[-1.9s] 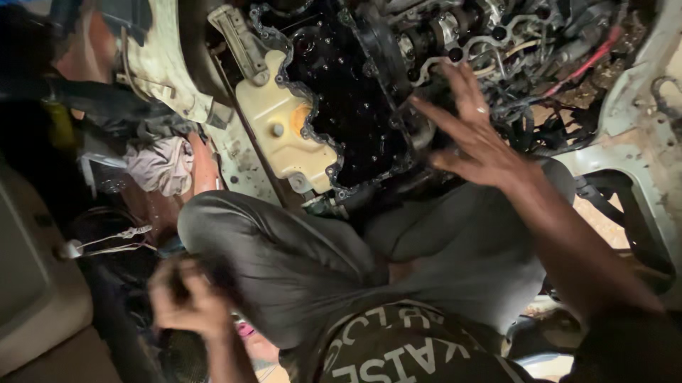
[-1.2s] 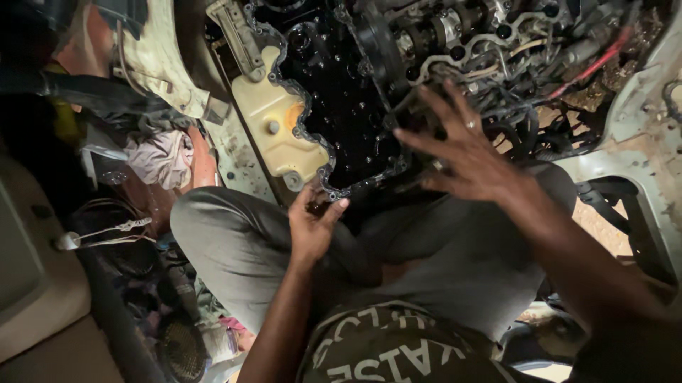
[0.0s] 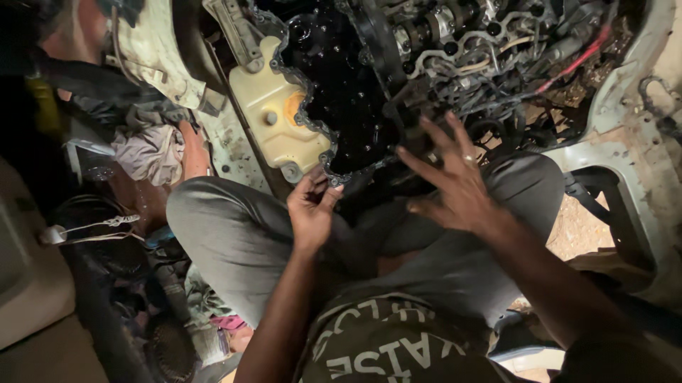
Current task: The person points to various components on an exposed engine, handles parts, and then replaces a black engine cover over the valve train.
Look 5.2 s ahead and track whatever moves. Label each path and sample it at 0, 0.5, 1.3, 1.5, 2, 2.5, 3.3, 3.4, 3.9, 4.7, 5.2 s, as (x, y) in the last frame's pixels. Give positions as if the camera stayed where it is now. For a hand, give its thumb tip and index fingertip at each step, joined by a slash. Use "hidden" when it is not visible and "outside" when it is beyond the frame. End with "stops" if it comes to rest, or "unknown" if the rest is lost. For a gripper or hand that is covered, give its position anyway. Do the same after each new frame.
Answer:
left hand: (339, 187)/(327, 164) (341, 183)/(330, 161) (352, 180)/(337, 157) (351, 181)/(340, 161) (350, 181)/(337, 157) (351, 181)/(342, 160) (357, 179)/(339, 153) stops
right hand: (404, 208)/(401, 153) (386, 197)/(389, 155) (368, 235)/(378, 165) (383, 216)/(397, 156) (362, 231)/(373, 166) (345, 236)/(350, 171) (344, 210)/(339, 149) (347, 205)/(336, 140) (369, 201)/(371, 125) (425, 137)/(418, 79) (422, 141)/(401, 96)

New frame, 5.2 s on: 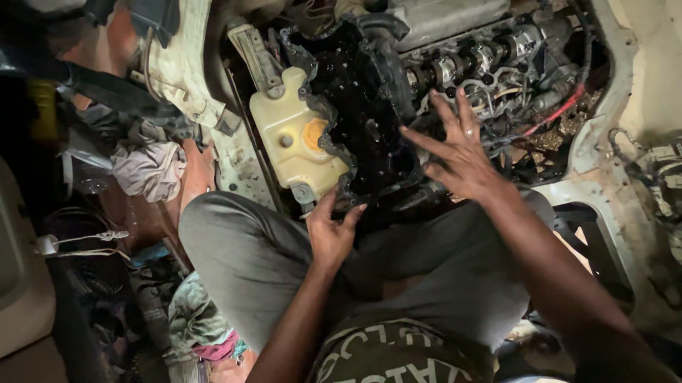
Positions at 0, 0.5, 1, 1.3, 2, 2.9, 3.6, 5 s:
right hand: (425, 174)/(405, 133) (412, 131)/(398, 91) (442, 156)/(417, 116) (408, 134)/(395, 92) (404, 109)/(389, 79) (403, 102)/(385, 71) (375, 63)/(362, 32) outside

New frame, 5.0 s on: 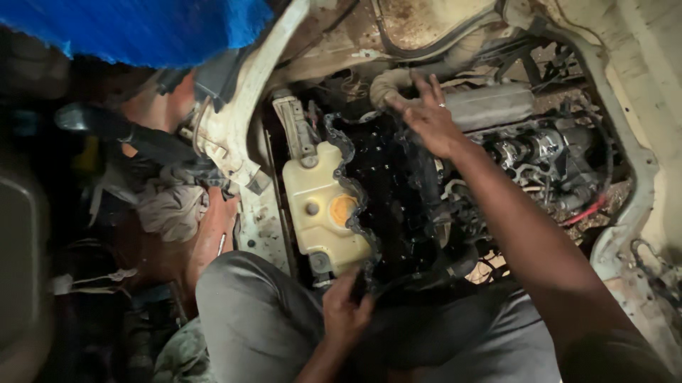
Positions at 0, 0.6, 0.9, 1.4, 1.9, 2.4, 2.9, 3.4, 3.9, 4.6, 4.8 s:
black valve cover: (389, 198) (393, 202) (396, 205) (395, 210) (396, 213) (398, 210) (395, 218) stops
left hand: (369, 291)/(358, 267) (375, 295)/(362, 273) (379, 299)/(367, 274) stops
right hand: (402, 113)/(390, 103) (389, 137)/(386, 112) (370, 159)/(374, 124) (381, 162)/(355, 128) (385, 158)/(376, 127) (398, 137)/(379, 110) (381, 157)/(371, 124) (378, 161)/(356, 127) (385, 157)/(362, 115) (374, 150)/(339, 132) (373, 156)/(340, 134)

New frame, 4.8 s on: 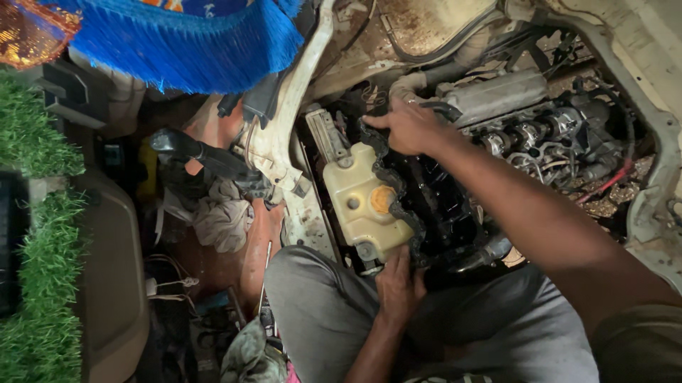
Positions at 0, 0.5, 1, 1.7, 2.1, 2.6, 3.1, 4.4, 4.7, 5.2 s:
black valve cover: (427, 186) (425, 188) (424, 191) (423, 191) (422, 191) (423, 186) (423, 192) (420, 194) (422, 191) (411, 184)
left hand: (421, 268)/(406, 245) (419, 270)/(404, 246) (416, 270)/(403, 247) (416, 269)/(403, 247) (417, 268)/(402, 246) (417, 267)/(402, 244) (412, 270)/(401, 248) (410, 280)/(395, 259) (415, 277)/(398, 257) (408, 266)/(391, 247)
right hand: (397, 136)/(366, 122) (406, 139)/(366, 118) (420, 162)/(380, 144) (417, 171)/(385, 148) (418, 172)/(387, 142) (424, 173)/(383, 161) (440, 194)/(402, 182) (585, 214)/(579, 173) outside/(674, 181) (510, 255)/(487, 217)

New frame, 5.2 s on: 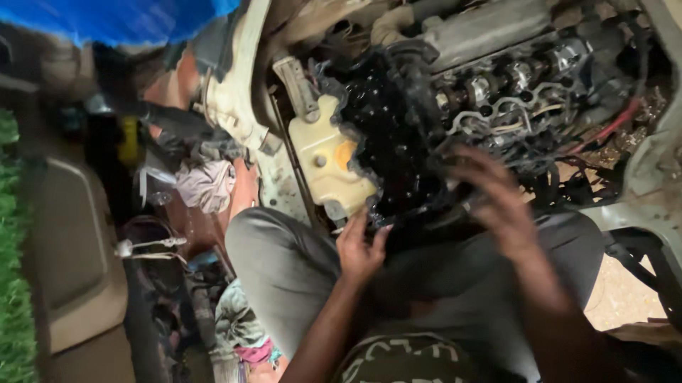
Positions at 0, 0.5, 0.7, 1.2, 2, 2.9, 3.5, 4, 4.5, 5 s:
black valve cover: (388, 136) (386, 143) (383, 145) (382, 146) (384, 148) (384, 150) (384, 148) (393, 150) (404, 149) (399, 148)
left hand: (386, 225)/(368, 207) (386, 230)/(368, 211) (384, 230)/(368, 211) (384, 231)/(366, 209) (385, 232)/(368, 210) (388, 231)/(370, 210) (388, 233)/(370, 212) (391, 233)/(374, 211) (399, 233)/(382, 212) (396, 234)/(382, 214)
right hand: (474, 217)/(456, 174) (355, 207)/(354, 158) (359, 217)/(354, 171) (374, 222)/(365, 178) (393, 244)/(387, 193) (386, 248)/(375, 209) (403, 262)/(395, 225) (407, 264)/(407, 222) (428, 273)/(445, 225) (421, 279)/(441, 228)

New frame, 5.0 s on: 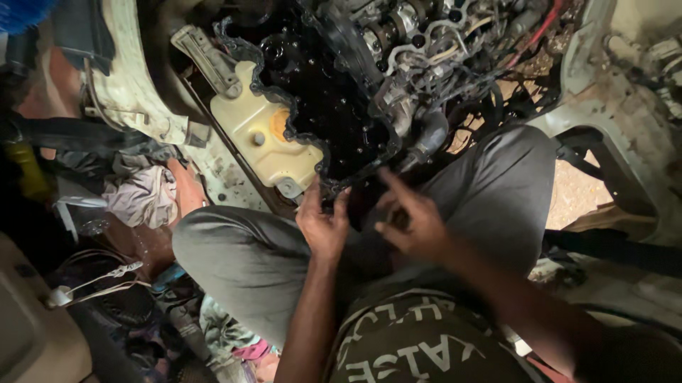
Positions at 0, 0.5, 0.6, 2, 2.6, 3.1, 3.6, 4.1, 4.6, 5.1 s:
black valve cover: (320, 94) (315, 89) (315, 88) (318, 84) (314, 86) (319, 83) (319, 83) (323, 82) (278, 63) (304, 84)
left hand: (343, 188)/(323, 171) (341, 187)/(319, 171) (341, 186)/(318, 171) (342, 185)/(319, 169) (343, 185)/(318, 167) (344, 185)/(320, 168) (343, 187)/(320, 168) (346, 188)/(325, 170) (329, 176)/(291, 155) (347, 178)/(312, 159)
right hand: (379, 226)/(386, 169) (396, 168)/(392, 122) (395, 162)/(390, 115) (372, 107)/(357, 68) (348, 76)/(336, 28) (349, 70)/(334, 26) (355, 67)/(334, 19) (336, 53)/(314, 9) (294, 7)/outside outside

